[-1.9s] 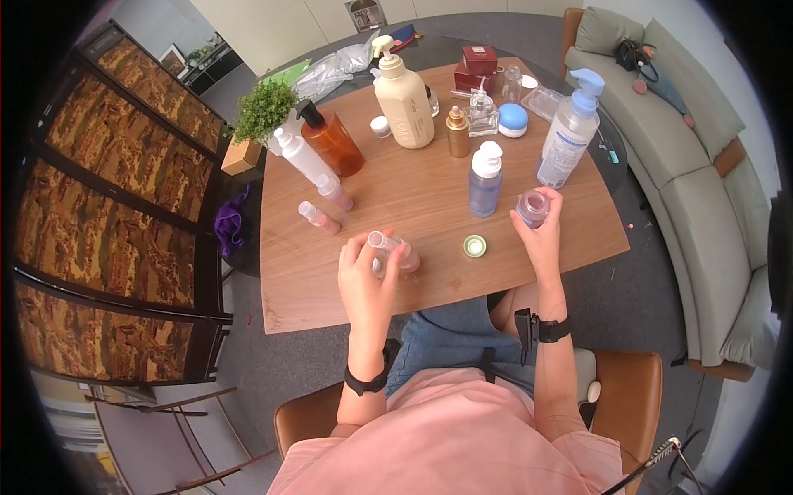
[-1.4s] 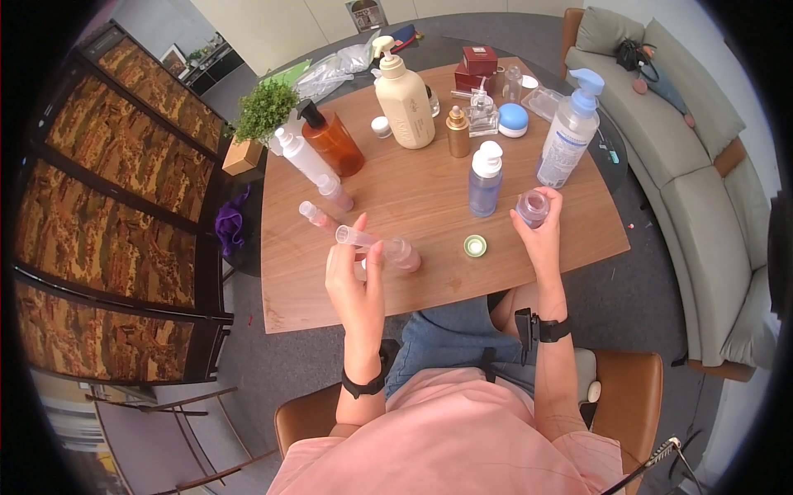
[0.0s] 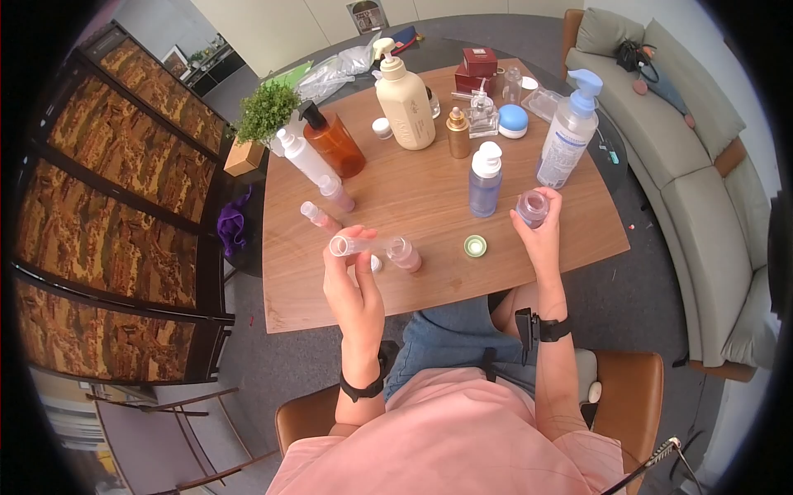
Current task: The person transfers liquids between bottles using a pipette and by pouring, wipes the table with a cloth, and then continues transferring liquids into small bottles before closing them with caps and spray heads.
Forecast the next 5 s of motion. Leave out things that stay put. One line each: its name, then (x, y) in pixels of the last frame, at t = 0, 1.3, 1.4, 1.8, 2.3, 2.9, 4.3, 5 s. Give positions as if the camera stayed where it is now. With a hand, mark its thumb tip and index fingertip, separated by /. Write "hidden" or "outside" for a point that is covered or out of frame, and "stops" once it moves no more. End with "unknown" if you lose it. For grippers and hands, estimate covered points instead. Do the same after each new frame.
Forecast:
clear plastic pipette with open wide top: (353, 246) (354, 253) (354, 253) (355, 252) (379, 237) (385, 242) (385, 242) (392, 243)
open translucent lilac bottle: hidden (533, 209) (533, 209) (533, 209) (533, 209) (533, 209) (512, 217) (445, 248)

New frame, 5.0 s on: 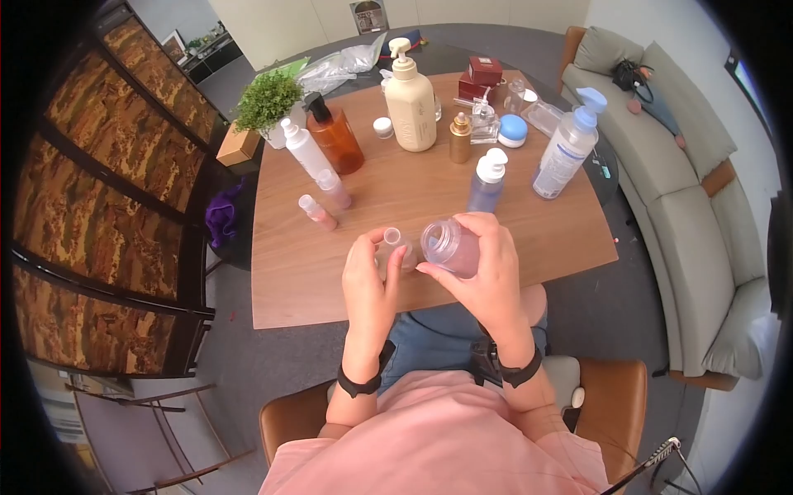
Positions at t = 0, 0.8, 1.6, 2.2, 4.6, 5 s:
open translucent lilac bottle: (452, 247) (444, 235) (431, 227) (427, 225) stops
right hand: (422, 269)/(461, 217) (430, 257)/(444, 207) (428, 250)/(419, 204) (428, 248)/(412, 202) (436, 237)/(405, 204) (431, 238)/(410, 202)

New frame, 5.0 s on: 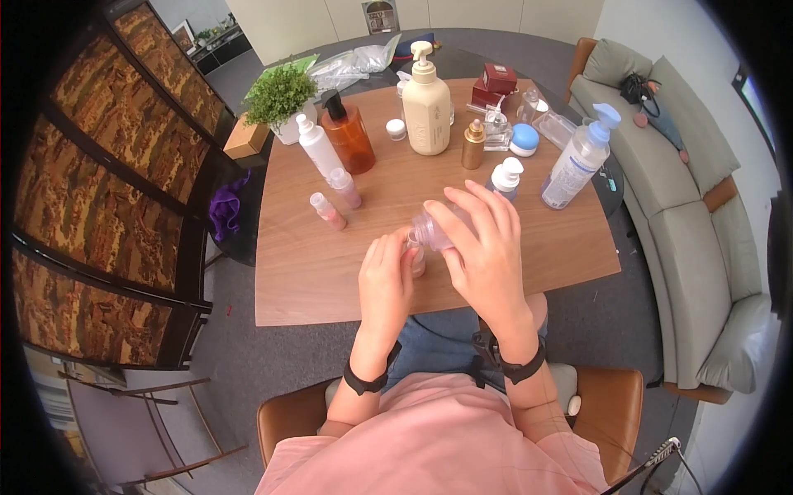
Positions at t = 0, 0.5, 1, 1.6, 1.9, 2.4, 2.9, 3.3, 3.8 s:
right hand: (448, 243)/(431, 206) (444, 251)/(439, 204) (442, 254)/(446, 203) (443, 255)/(452, 206) (445, 256)/(453, 206) (447, 255)/(447, 207) (451, 248)/(438, 209) stops

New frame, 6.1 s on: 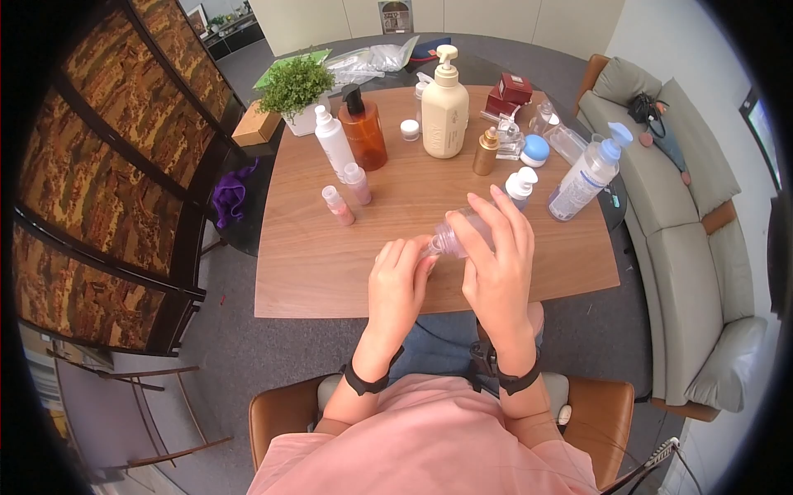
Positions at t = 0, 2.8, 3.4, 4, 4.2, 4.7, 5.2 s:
open translucent lilac bottle: hidden (464, 236) (461, 237) (505, 238) (508, 237) (521, 240) (517, 240)

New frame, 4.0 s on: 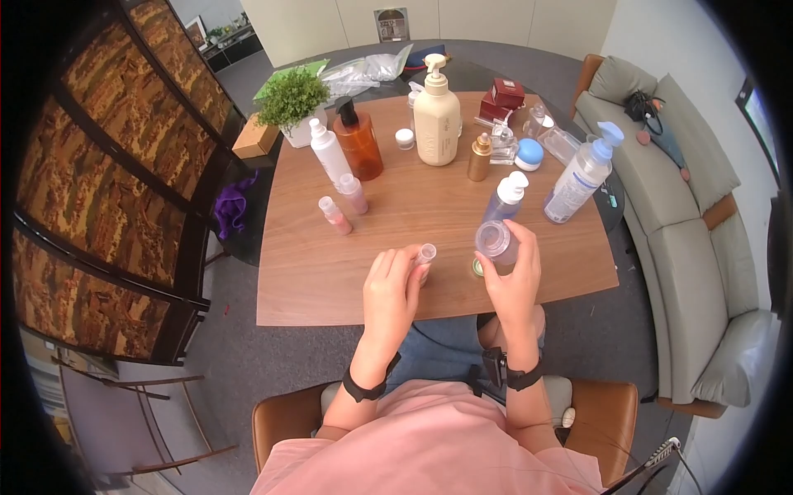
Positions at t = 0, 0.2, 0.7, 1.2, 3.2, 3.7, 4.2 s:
open translucent lilac bottle: (497, 243) (501, 242) (516, 244) (511, 244) hidden hidden (511, 243)
right hand: (481, 256)/(506, 224) (483, 251)/(512, 223) (497, 250)/(525, 227) (495, 252)/(523, 228) unknown

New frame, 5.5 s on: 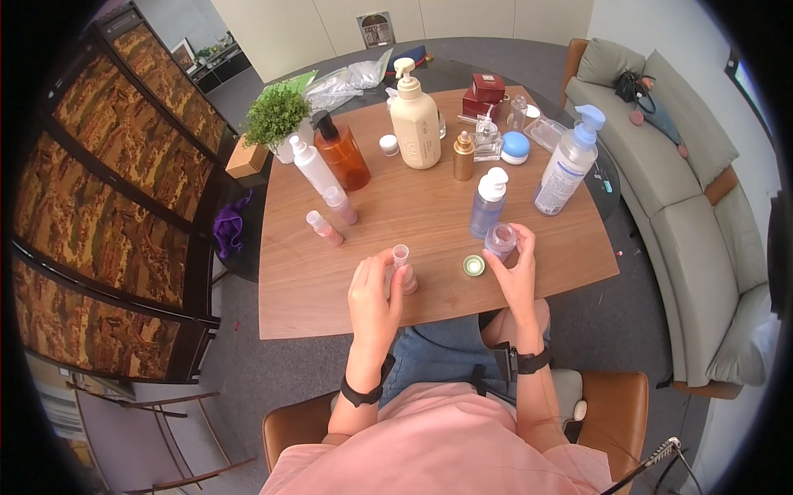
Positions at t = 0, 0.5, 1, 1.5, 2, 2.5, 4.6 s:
open translucent lilac bottle: (501, 241) (500, 241) (500, 242) (505, 244) (510, 241) (465, 244) (427, 239)
right hand: (484, 251)/(512, 225) (484, 252)/(512, 225) (484, 253)/(511, 225) (488, 251)/(516, 226) (490, 251)/(520, 226) (457, 262)/(470, 220) (432, 250)/(409, 227)

